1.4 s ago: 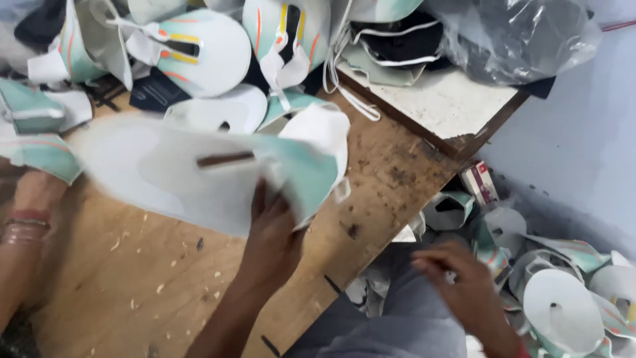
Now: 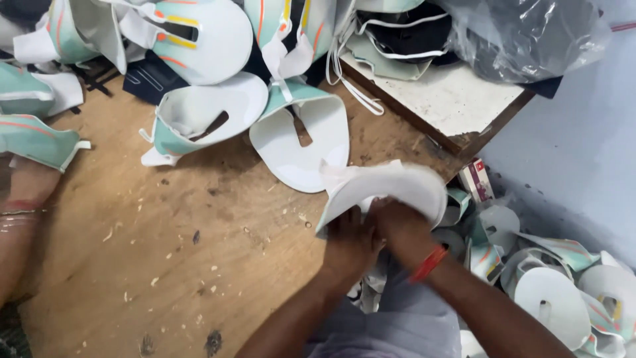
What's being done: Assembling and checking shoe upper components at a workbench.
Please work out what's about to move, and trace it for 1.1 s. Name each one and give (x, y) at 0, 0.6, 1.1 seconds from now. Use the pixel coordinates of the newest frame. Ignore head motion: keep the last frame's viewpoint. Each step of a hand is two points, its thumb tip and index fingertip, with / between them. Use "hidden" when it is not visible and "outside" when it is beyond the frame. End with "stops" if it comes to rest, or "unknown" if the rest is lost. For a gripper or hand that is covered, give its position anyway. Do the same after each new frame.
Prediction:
white and mint shoe upper: (383, 189) (400, 165) (401, 175)
left hand: (375, 234)/(370, 203) (384, 229)/(374, 200) (391, 221)/(385, 197)
right hand: (378, 216)/(378, 208) (368, 189)/(367, 175) (386, 208)/(387, 206)

